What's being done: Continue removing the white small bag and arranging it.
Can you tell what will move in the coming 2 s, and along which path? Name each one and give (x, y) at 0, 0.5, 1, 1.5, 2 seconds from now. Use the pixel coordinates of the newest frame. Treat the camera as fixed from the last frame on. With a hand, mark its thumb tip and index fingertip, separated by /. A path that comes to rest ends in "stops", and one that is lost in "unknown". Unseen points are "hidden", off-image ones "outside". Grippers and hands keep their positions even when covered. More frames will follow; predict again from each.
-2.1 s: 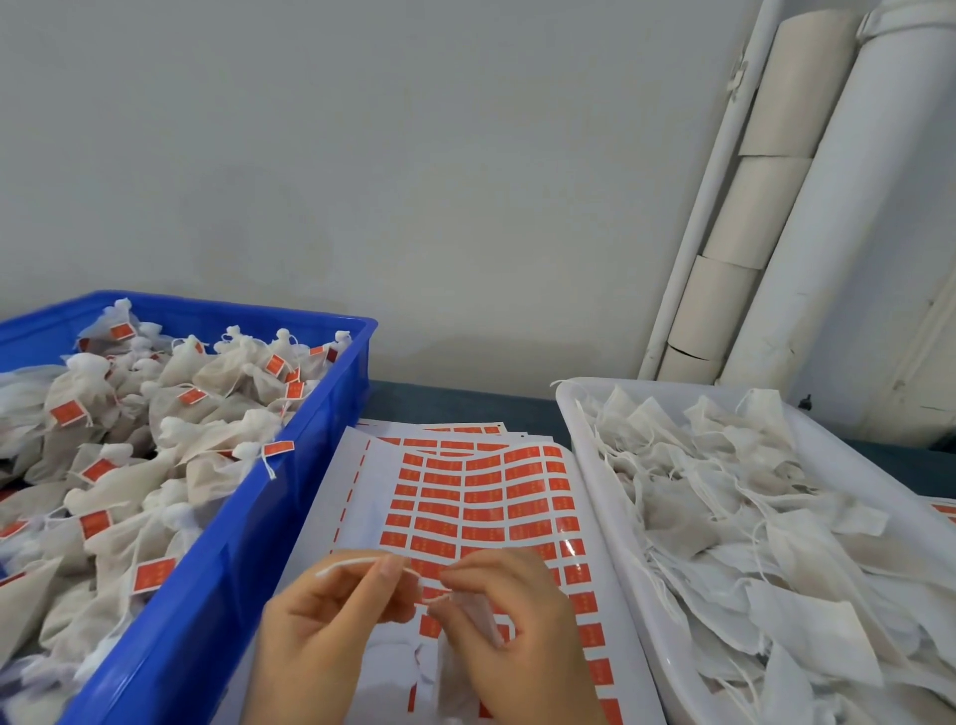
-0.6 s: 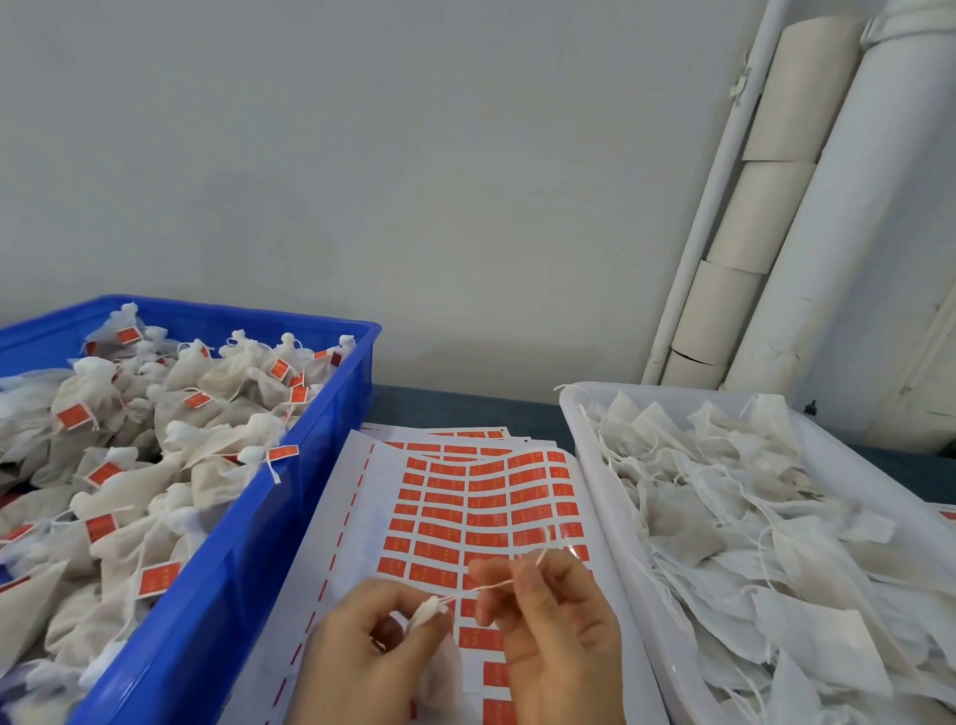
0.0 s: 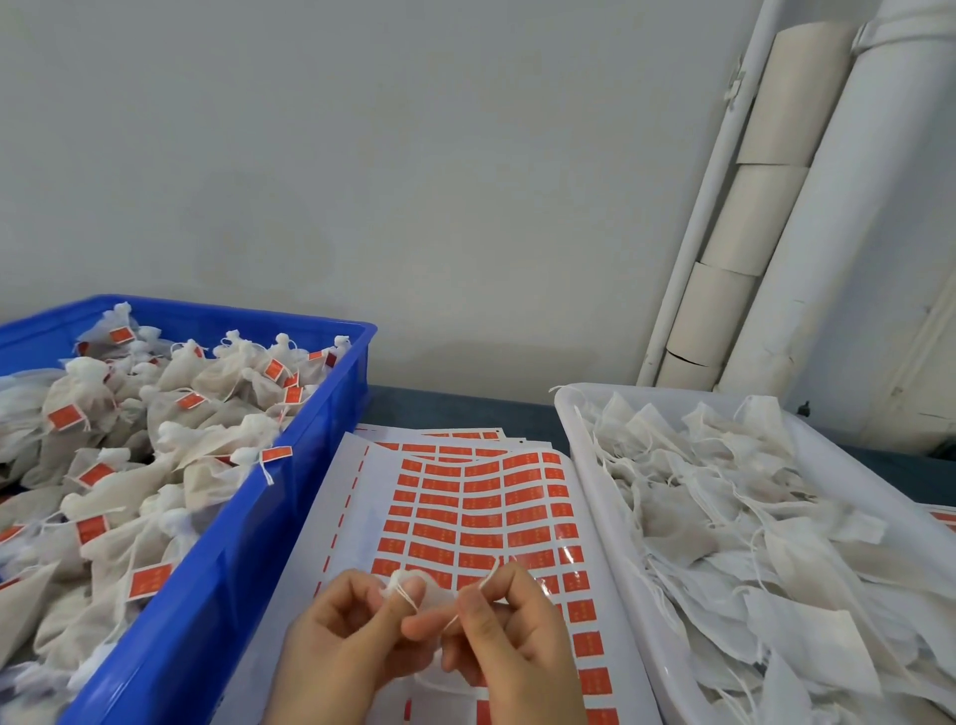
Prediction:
small white drawstring bag: (433, 635) (396, 627) (452, 691) (452, 643) (440, 637)
left hand: (424, 592)/(408, 599) (413, 593)/(426, 593) (443, 646)/(450, 636) (460, 606)/(468, 544) (471, 628)/(446, 593)
right hand: (456, 585)/(460, 607) (356, 669)/(386, 648) (420, 645)/(414, 638) (434, 608)/(440, 605) (425, 611)/(427, 629)

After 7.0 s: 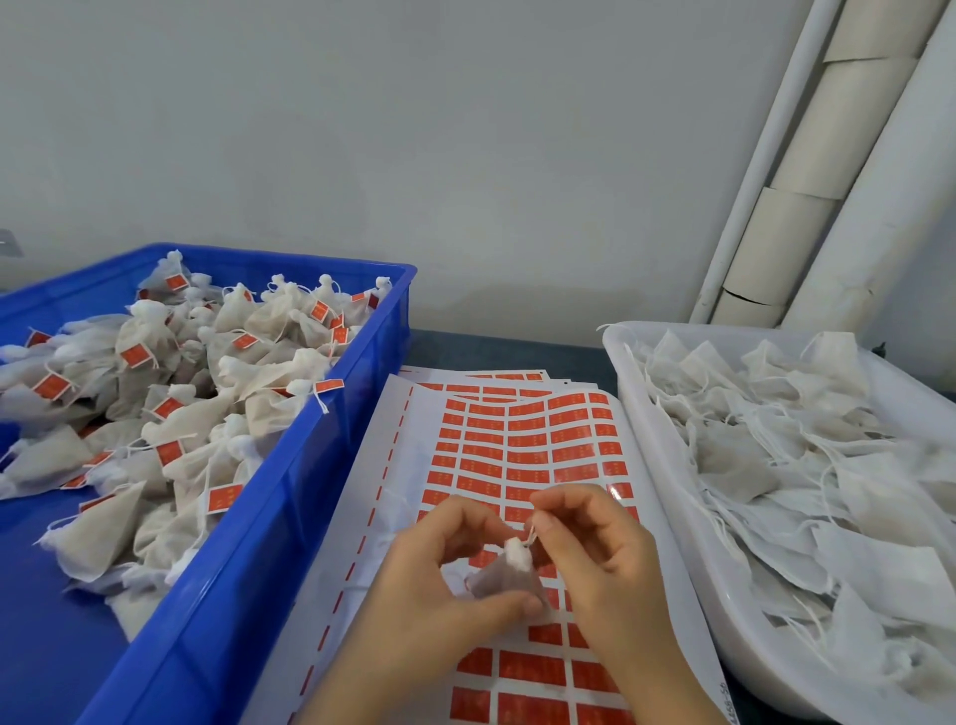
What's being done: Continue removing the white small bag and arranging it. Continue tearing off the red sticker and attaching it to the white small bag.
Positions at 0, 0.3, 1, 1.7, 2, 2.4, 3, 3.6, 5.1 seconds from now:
small white drawstring bag: (508, 583) (501, 595) (497, 622) (460, 608) (429, 565) (482, 623) (456, 614) hidden hidden
left hand: (544, 587)/(514, 537) (513, 540)/(499, 521) (507, 553)/(510, 562) (435, 527)/(445, 537) (429, 509)/(431, 506) (493, 562)/(482, 524) (457, 533)/(469, 518) (490, 575)/(440, 517) (451, 539)/(406, 529)

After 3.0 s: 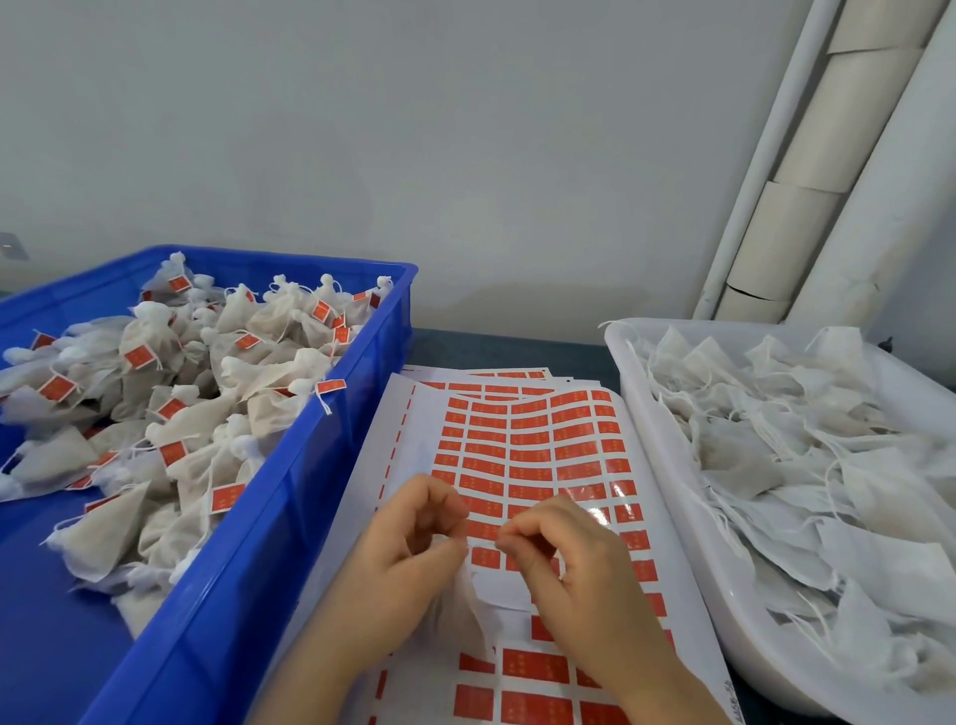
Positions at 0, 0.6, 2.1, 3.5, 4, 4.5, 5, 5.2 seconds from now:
small white drawstring bag: (459, 613) hidden hidden (415, 603) (419, 614) (421, 572) (409, 569) (402, 573)
left hand: (459, 532)/(471, 517) (493, 574)/(442, 516) (453, 538)/(409, 528) (416, 509)/(431, 520) (417, 518)/(411, 499) (434, 484)/(436, 476) (434, 487)/(438, 491) (430, 488)/(431, 496)
right hand: (494, 529)/(490, 535) (488, 533)/(463, 519) (492, 530)/(496, 473) (419, 490)/(405, 488) (426, 477)/(431, 485) (416, 481)/(430, 482) (425, 504)/(425, 497) (427, 511)/(426, 508)

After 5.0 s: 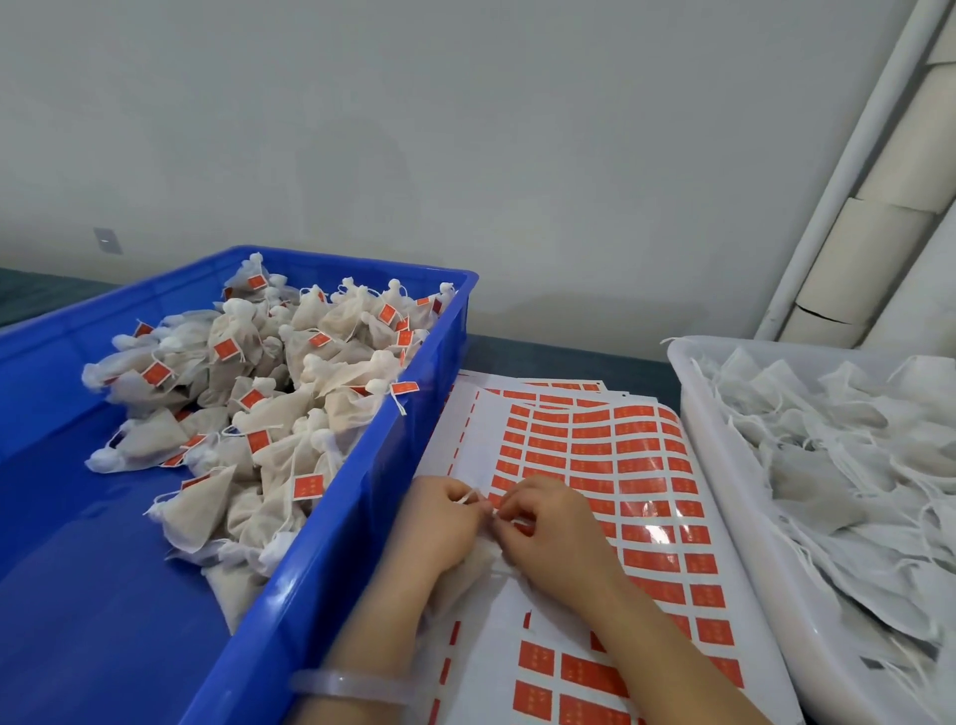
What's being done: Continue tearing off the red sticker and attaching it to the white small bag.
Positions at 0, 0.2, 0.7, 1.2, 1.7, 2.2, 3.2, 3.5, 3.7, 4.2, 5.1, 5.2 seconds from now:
small white drawstring bag: (466, 571) (460, 574) (448, 594) (450, 600) (457, 598) (458, 601) (447, 594) (444, 599) (452, 598) (439, 594) stops
left hand: (493, 492)/(497, 497) (489, 493)/(491, 501) (471, 515)/(478, 509) (475, 515)/(474, 496) (491, 511)/(498, 499) (502, 512)/(504, 511) (448, 517)/(460, 512) (463, 534)/(471, 505) (496, 530)/(484, 510) (455, 498)/(453, 504) (491, 512)/(488, 519) (489, 508)/(486, 514)
right hand: (485, 509)/(483, 502) (486, 515)/(484, 513) (488, 509)/(494, 512) (490, 514)/(495, 524) (486, 528)/(486, 527) (491, 515)/(497, 525) (502, 524)/(514, 525) (468, 532)/(477, 519) (479, 528)/(476, 520) (481, 532)/(478, 520) (503, 487)/(490, 483) (510, 478)/(502, 475)

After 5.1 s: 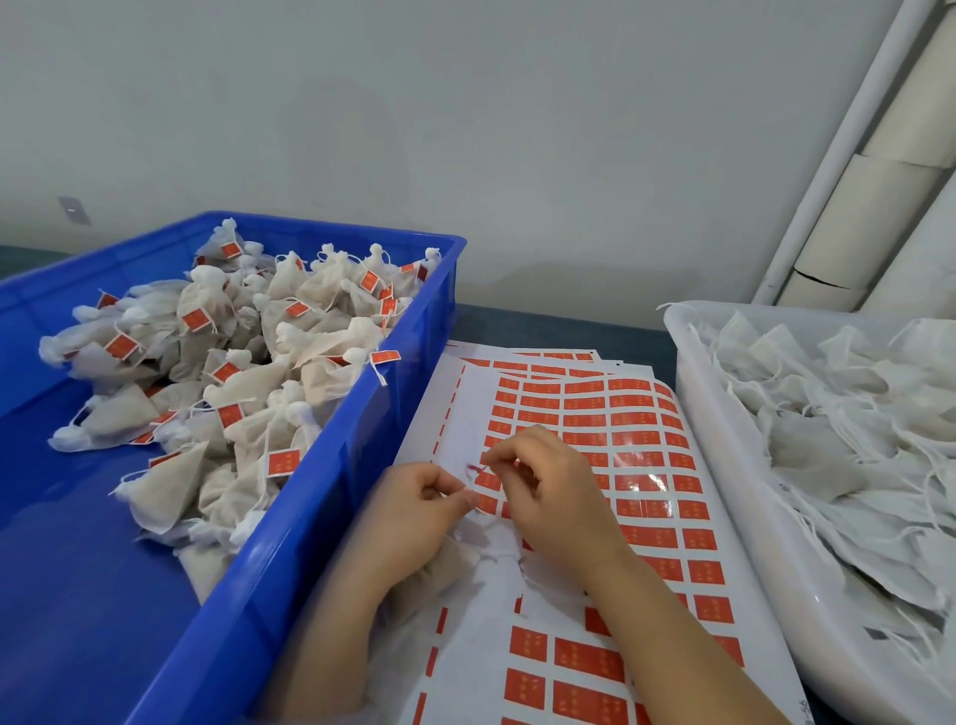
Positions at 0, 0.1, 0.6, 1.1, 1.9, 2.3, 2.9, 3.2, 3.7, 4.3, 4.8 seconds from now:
small white drawstring bag: (430, 576) (429, 575) (420, 669) (429, 620) (441, 581) (449, 556) (449, 552) (444, 550) (440, 549) (437, 557) (510, 542)
red sticker: (485, 504) (485, 504) (485, 504) (485, 504) (485, 504) (485, 504) (484, 506) (484, 507) (489, 509) (561, 467) (621, 451)
left hand: (480, 485)/(477, 492) (478, 481)/(475, 487) (532, 640)/(542, 634) (520, 525)/(519, 556) (454, 495)/(454, 479) (477, 482)/(484, 470) (466, 465)/(469, 458) (449, 461)/(453, 455) (453, 459)/(456, 454) (453, 445)/(460, 447) (521, 471)/(522, 439)
right hand: (492, 459)/(478, 455) (500, 449)/(491, 447) (440, 495)/(429, 479) (499, 458)/(487, 434) (490, 469)/(486, 482) (474, 502)/(475, 486) (468, 500)/(465, 491) (483, 510)/(454, 503) (485, 492)/(466, 496) (568, 443)/(569, 450) (630, 437)/(638, 430)

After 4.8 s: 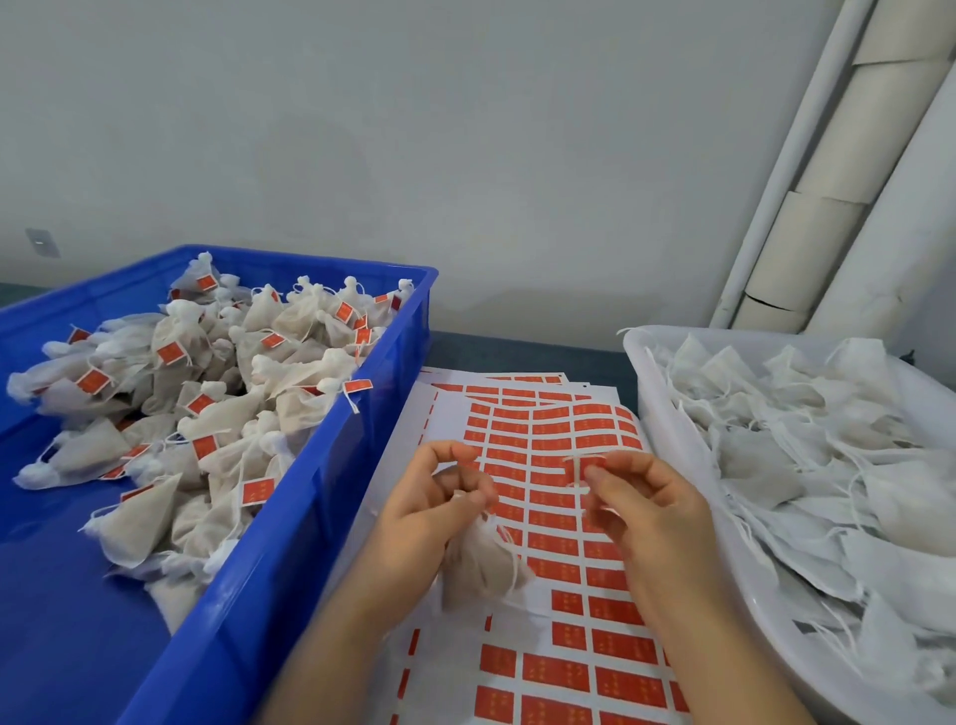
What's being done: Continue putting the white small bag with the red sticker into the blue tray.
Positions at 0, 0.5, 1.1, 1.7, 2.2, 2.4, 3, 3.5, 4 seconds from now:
small white drawstring bag: (478, 561) (505, 584) (548, 562) (570, 550) (564, 560) stops
red sticker: (578, 469) (531, 576) (573, 531) (600, 511) (589, 521) stops
left hand: (488, 492)/(488, 461) (525, 533)/(510, 474) (371, 412)/(441, 417) (467, 484)/(451, 440) (468, 530)/(485, 505) (468, 535)/(504, 516) (454, 525)/(482, 463) (473, 498)/(460, 480) (468, 487)/(468, 460)
right hand: (588, 456)/(595, 449) (524, 562)/(520, 555) (573, 532)/(560, 515) (598, 511)/(584, 495) (585, 521)/(571, 505) stops

